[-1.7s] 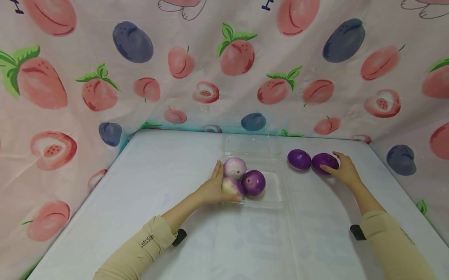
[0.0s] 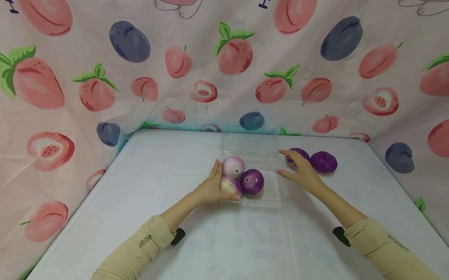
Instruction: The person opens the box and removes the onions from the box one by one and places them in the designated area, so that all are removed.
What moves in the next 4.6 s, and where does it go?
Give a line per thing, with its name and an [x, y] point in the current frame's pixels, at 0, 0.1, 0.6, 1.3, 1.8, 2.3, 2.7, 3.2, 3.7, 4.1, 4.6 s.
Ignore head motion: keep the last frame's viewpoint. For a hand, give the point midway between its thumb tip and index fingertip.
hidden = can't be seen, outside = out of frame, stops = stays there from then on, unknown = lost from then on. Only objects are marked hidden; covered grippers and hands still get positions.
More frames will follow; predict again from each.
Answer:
purple and cream onion: [252, 182] [252, 182] [252, 182] [252, 182] [253, 181] [255, 180] [260, 175] [266, 174] [272, 172] [278, 168] [288, 165]
right hand: [279, 161] [275, 163] [261, 174] [257, 179] [257, 181] [258, 178] [261, 173] [263, 171] [268, 169] [275, 167] [285, 163]

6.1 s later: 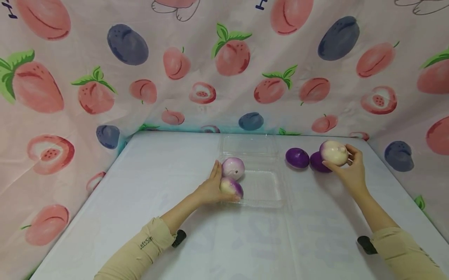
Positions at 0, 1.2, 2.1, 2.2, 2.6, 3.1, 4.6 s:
purple and cream onion: [333, 153] [354, 157] [349, 162] [349, 161] [351, 162] stops
right hand: [336, 153] [357, 155] [353, 162] [353, 162] [354, 161] [355, 155] [308, 149]

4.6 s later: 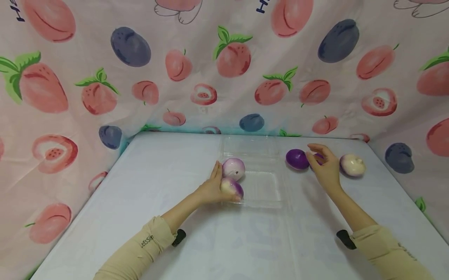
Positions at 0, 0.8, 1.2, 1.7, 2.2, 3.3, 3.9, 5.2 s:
cream onion with purple base: [232, 189] [232, 189] [232, 189] [232, 189] [232, 189] [231, 187] [236, 185] [254, 169]
right hand: [308, 150] [270, 161] [254, 170] [240, 182] [235, 183] [229, 184] [236, 179] [257, 165]

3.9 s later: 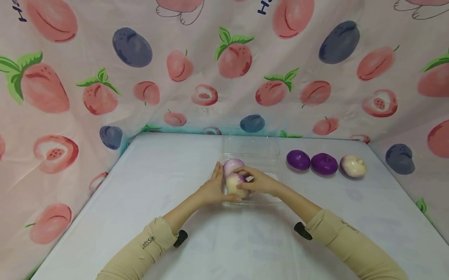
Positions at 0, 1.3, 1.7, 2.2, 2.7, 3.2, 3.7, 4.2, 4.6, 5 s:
cream onion with purple base: [237, 186] [255, 170] [263, 169] [274, 168] [283, 168] [289, 169] [295, 171] [301, 175] [306, 179] [306, 183]
right hand: [237, 179] [258, 165] [263, 164] [277, 165] [283, 165] [293, 166] [299, 170] [306, 176] [311, 179] [311, 181]

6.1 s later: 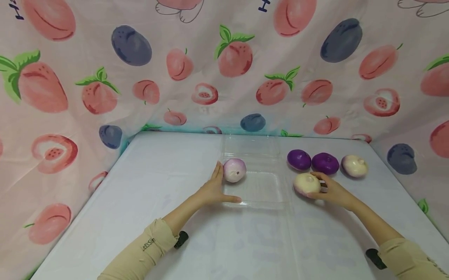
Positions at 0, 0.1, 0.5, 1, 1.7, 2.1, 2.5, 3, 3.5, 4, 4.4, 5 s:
right hand: [310, 182] [310, 183] [310, 183] [310, 181] [311, 178] [310, 169] [299, 168] [285, 172] [270, 168] [252, 164] [240, 159] [231, 160]

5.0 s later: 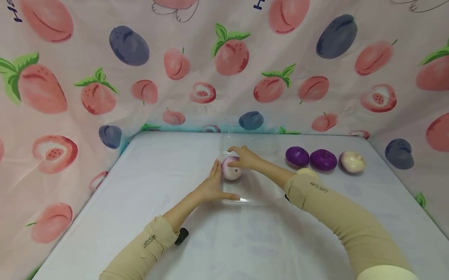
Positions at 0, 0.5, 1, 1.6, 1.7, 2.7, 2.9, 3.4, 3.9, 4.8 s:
pale lilac onion: [232, 169] [232, 169] [233, 169] [236, 168] [238, 167] [244, 162] [246, 160] [259, 156] [272, 157] [294, 151]
right hand: [229, 158] [227, 163] [230, 165] [234, 164] [235, 164] [246, 158] [249, 156] [261, 157] [274, 159] [298, 153]

